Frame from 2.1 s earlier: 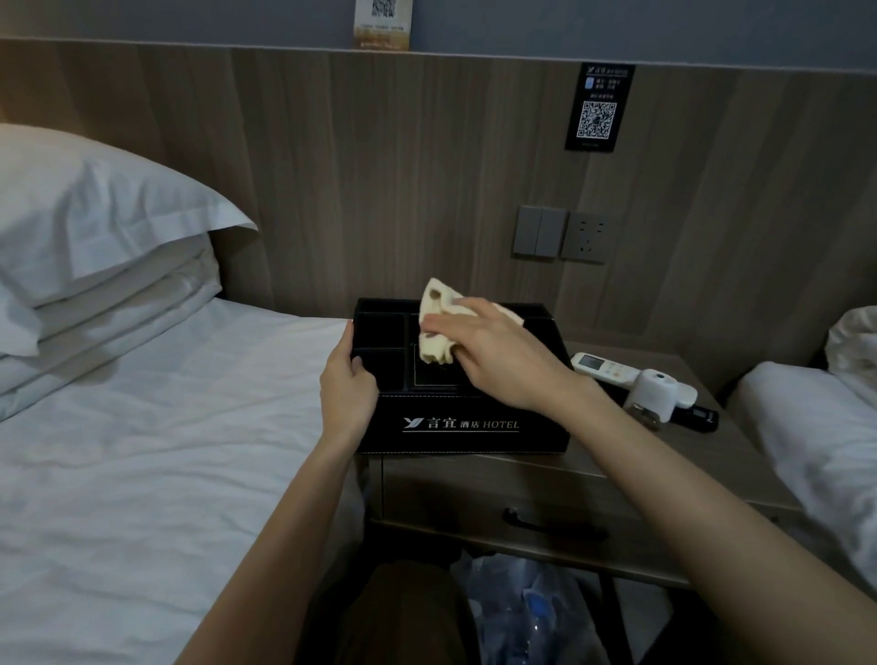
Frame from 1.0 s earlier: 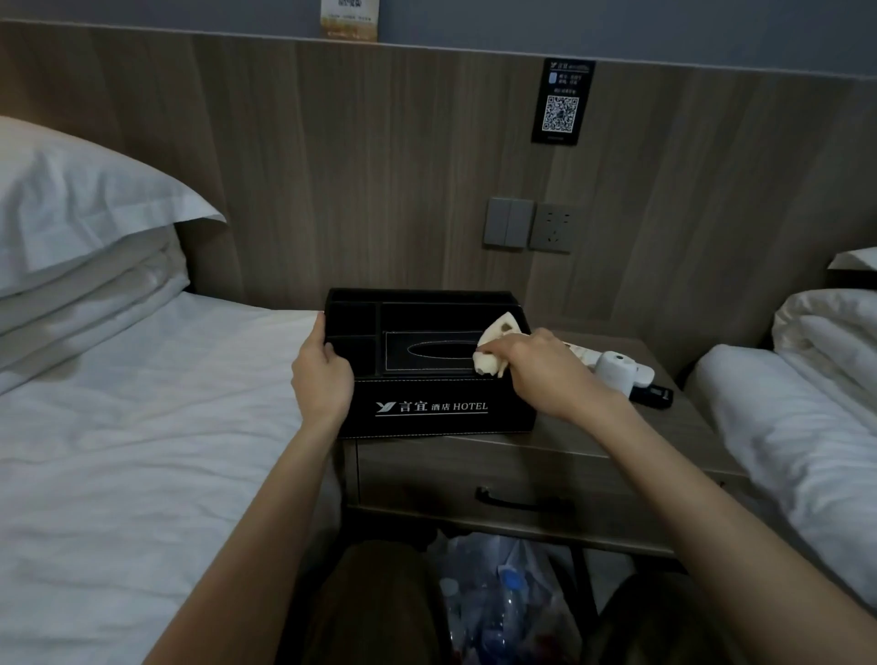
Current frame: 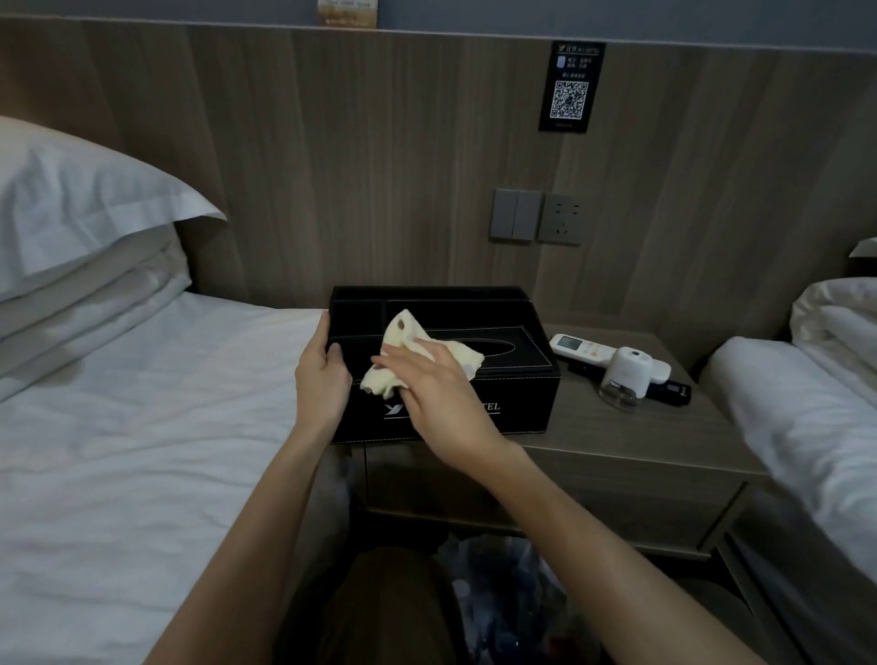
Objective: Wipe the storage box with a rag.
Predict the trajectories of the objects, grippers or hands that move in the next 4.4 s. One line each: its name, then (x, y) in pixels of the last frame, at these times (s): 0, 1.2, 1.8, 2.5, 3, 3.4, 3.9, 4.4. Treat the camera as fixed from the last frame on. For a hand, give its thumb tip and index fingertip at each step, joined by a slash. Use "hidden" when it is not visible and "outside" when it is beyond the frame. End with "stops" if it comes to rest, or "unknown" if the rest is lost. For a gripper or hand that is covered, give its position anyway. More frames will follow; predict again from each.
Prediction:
black storage box: (441, 363) (445, 361) (444, 361) (443, 361) (442, 359) (441, 362) (450, 364) (465, 360)
pale yellow rag: (412, 352) (356, 291) (480, 293) (357, 300) (359, 319) (357, 361) (447, 396) (384, 402)
left hand: (331, 346)/(330, 310) (333, 346)/(330, 307) (335, 347)/(348, 310) (324, 350)/(339, 333) (314, 356)/(346, 356) (284, 353)/(339, 351) (345, 366)/(346, 343) (362, 358)/(362, 348)
right hand: (409, 384)/(377, 351) (366, 308)/(329, 286) (503, 315)/(457, 290) (371, 316)/(338, 284) (383, 355)/(331, 332) (367, 393)/(320, 375) (461, 453)/(416, 422) (381, 415)/(377, 384)

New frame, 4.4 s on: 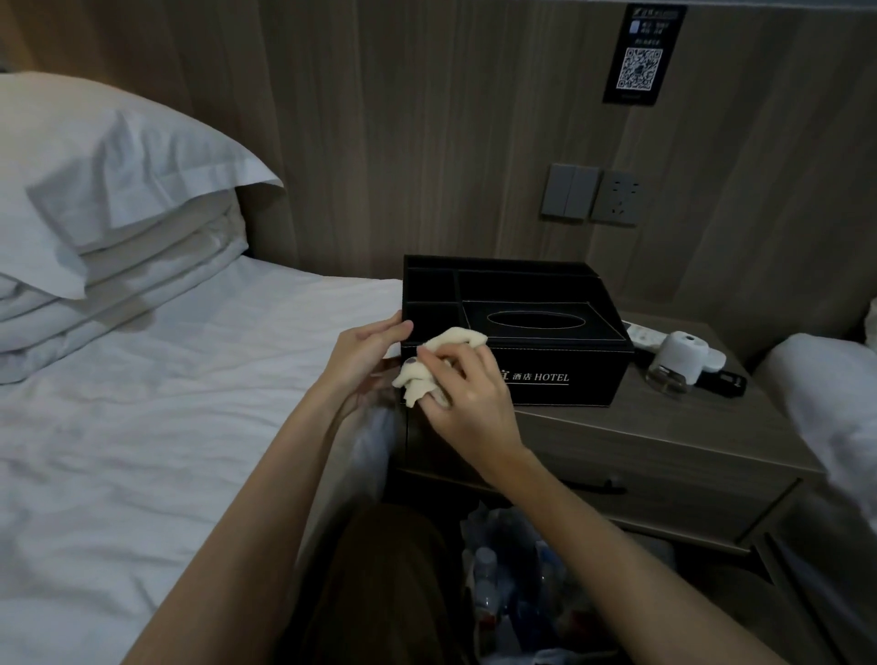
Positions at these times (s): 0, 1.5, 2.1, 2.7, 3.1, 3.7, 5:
pale yellow rag: (433, 365) (433, 426) (445, 372) (448, 417) (455, 365) (474, 387) (516, 355)
left hand: (414, 321)/(413, 313) (413, 322)/(413, 312) (413, 325)/(414, 316) (412, 319)/(409, 310) (409, 319)/(407, 308) (408, 321)/(406, 309) (471, 336)/(476, 300)
right hand: (430, 376)/(427, 346) (436, 452)/(426, 421) (458, 376)/(445, 353) (464, 421)/(438, 401) (459, 370)/(444, 356) (476, 399)/(452, 387) (535, 373)/(502, 356)

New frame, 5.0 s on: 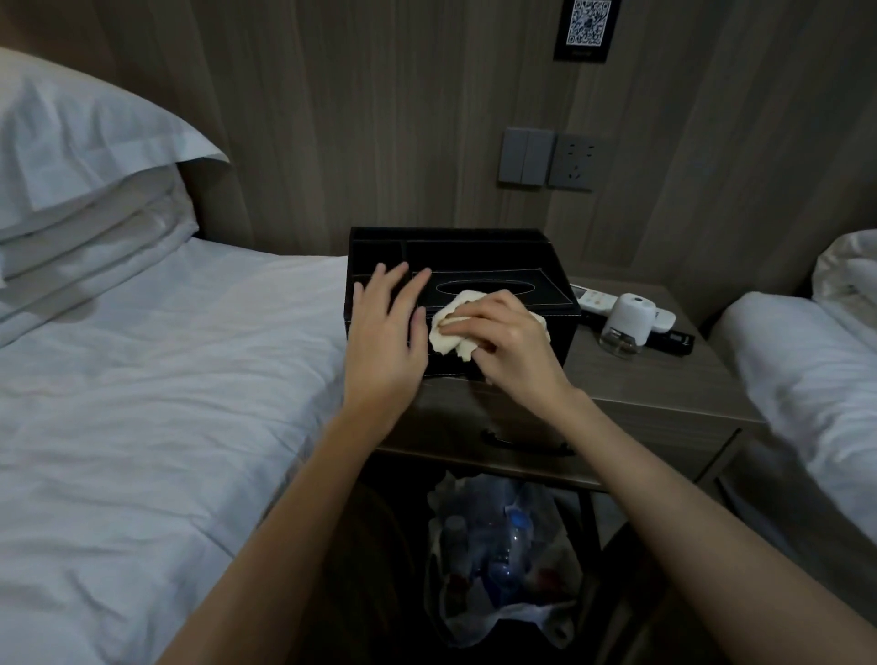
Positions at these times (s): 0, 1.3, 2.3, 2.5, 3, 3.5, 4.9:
black storage box: (460, 303) (443, 301) (444, 302) (442, 302) (443, 302) (441, 302) (472, 303)
pale yellow rag: (463, 324) (456, 377) (486, 395) (494, 355) (520, 360) (552, 350) (513, 368)
left hand: (414, 307)/(418, 270) (390, 316)/(409, 298) (395, 312)/(410, 298) (397, 312)/(410, 300) (400, 314)/(412, 302) (403, 334)/(409, 294) (449, 300)/(441, 273)
right hand: (483, 341)/(448, 326) (469, 404)/(438, 382) (488, 420)/(456, 405) (506, 382)/(479, 359) (527, 375)/(502, 361) (560, 337)/(538, 297) (495, 351)/(526, 312)

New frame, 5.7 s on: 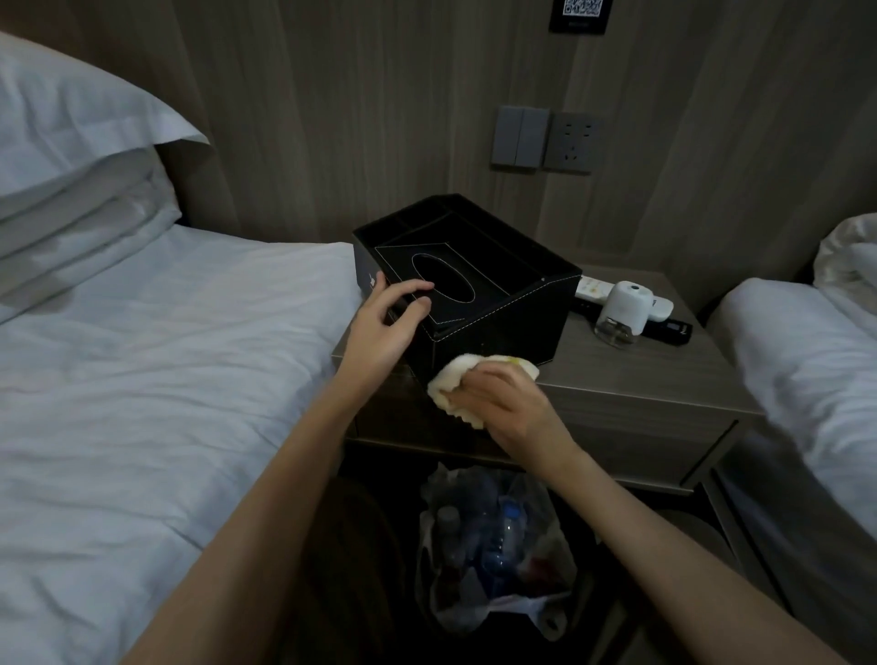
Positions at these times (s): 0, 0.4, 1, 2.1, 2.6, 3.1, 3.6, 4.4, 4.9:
black storage box: (463, 291) (464, 292) (466, 291) (464, 292) (459, 294) (466, 294) (470, 290) (465, 293) (416, 310)
pale yellow rag: (463, 384) (481, 389) (486, 352) (511, 384) (548, 296) (539, 365) (590, 360) (575, 342) (421, 392)
left hand: (431, 302)/(440, 284) (427, 301)/(436, 284) (428, 301)/(437, 284) (422, 302)/(437, 282) (424, 301)/(439, 281) (430, 297)/(438, 280) (500, 279)/(508, 243) (526, 306)/(520, 271) (367, 278)/(351, 240)
right hand: (468, 392)/(452, 379) (500, 403)/(466, 372) (486, 364)/(465, 333) (511, 417)/(480, 400) (550, 318)/(540, 297) (540, 386)/(522, 383) (600, 373)/(581, 371) (582, 334)/(556, 274) (428, 379)/(388, 313)

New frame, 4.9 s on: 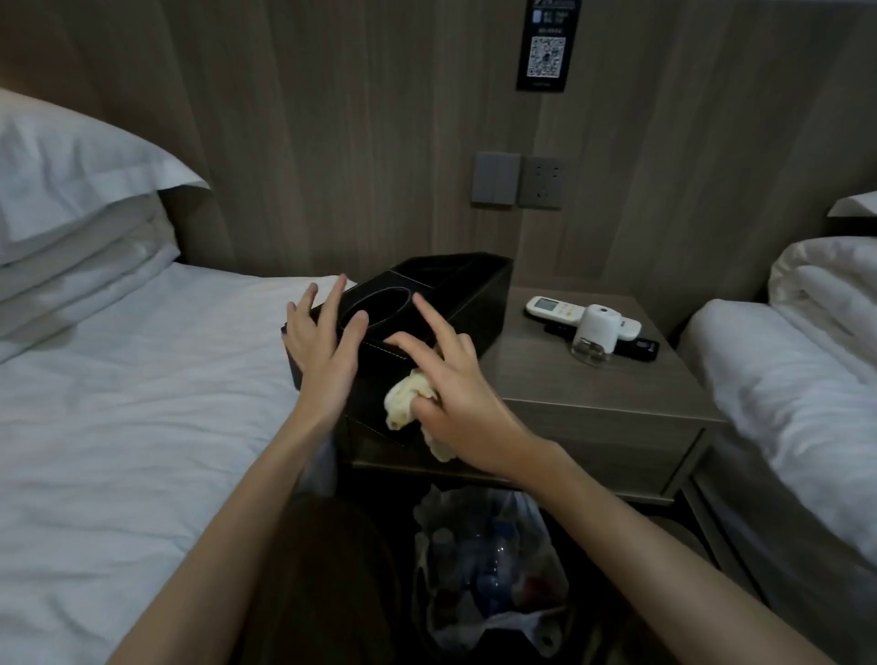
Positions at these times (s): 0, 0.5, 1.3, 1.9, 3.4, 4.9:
black storage box: (406, 335) (436, 325) (430, 323) (431, 324) (432, 328) (408, 326)
pale yellow rag: (412, 407) (347, 368) (362, 349) (375, 357) (420, 386) (405, 398)
left hand: (362, 307)/(347, 274) (335, 274)/(342, 263) (331, 300)/(350, 285) (329, 303)/(350, 291) (327, 300)/(347, 286) (358, 305)/(378, 296)
right hand: (418, 396)/(381, 338) (357, 352)/(327, 292) (369, 371)/(343, 336) (390, 384)/(354, 352) (422, 421)/(398, 407) (414, 417)/(387, 376)

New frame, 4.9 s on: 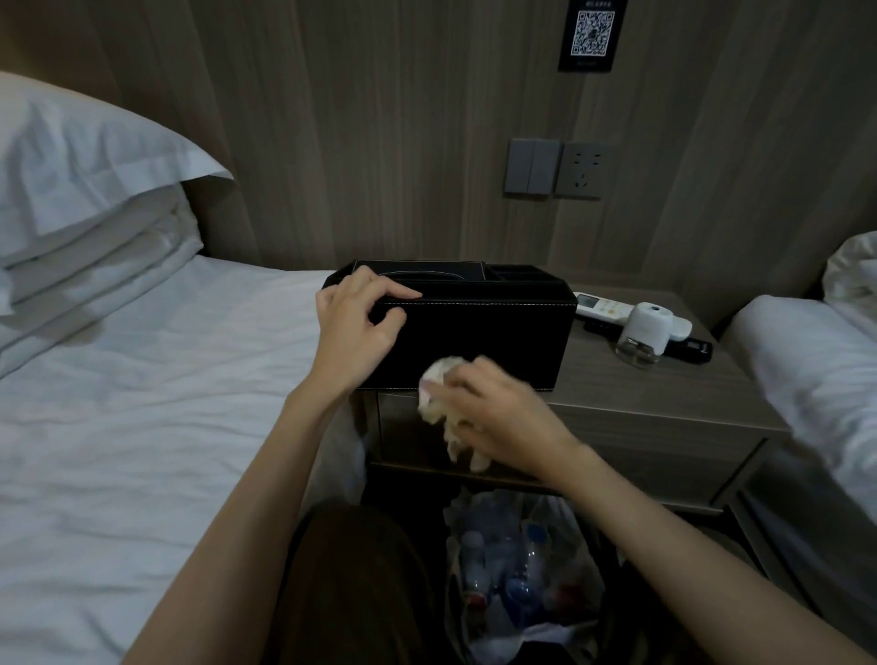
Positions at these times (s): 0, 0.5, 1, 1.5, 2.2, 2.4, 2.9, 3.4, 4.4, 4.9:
black storage box: (452, 326) (453, 327) (448, 326) (451, 328) (449, 332) (449, 333) (446, 337) (448, 340) (494, 329) (495, 332)
pale yellow rag: (447, 403) (458, 394) (494, 316) (488, 411) (494, 404) (511, 387) (537, 422) (584, 376) (494, 388) (529, 338)
left hand: (399, 304)/(420, 294) (403, 303)/(421, 294) (407, 303)/(420, 296) (406, 298)/(420, 299) (396, 294)/(415, 301) (402, 299)/(413, 302) (406, 303)/(412, 303) (499, 353)/(429, 299) (460, 304)/(444, 274) (472, 305)/(459, 278)
right hand: (456, 423)/(427, 380) (466, 416)/(443, 384) (515, 331)/(487, 303) (507, 430)/(462, 409) (504, 438)/(470, 413) (515, 404)/(490, 391) (540, 448)/(519, 443) (586, 366)/(557, 310) (495, 400)/(493, 367) (538, 354)/(533, 327)

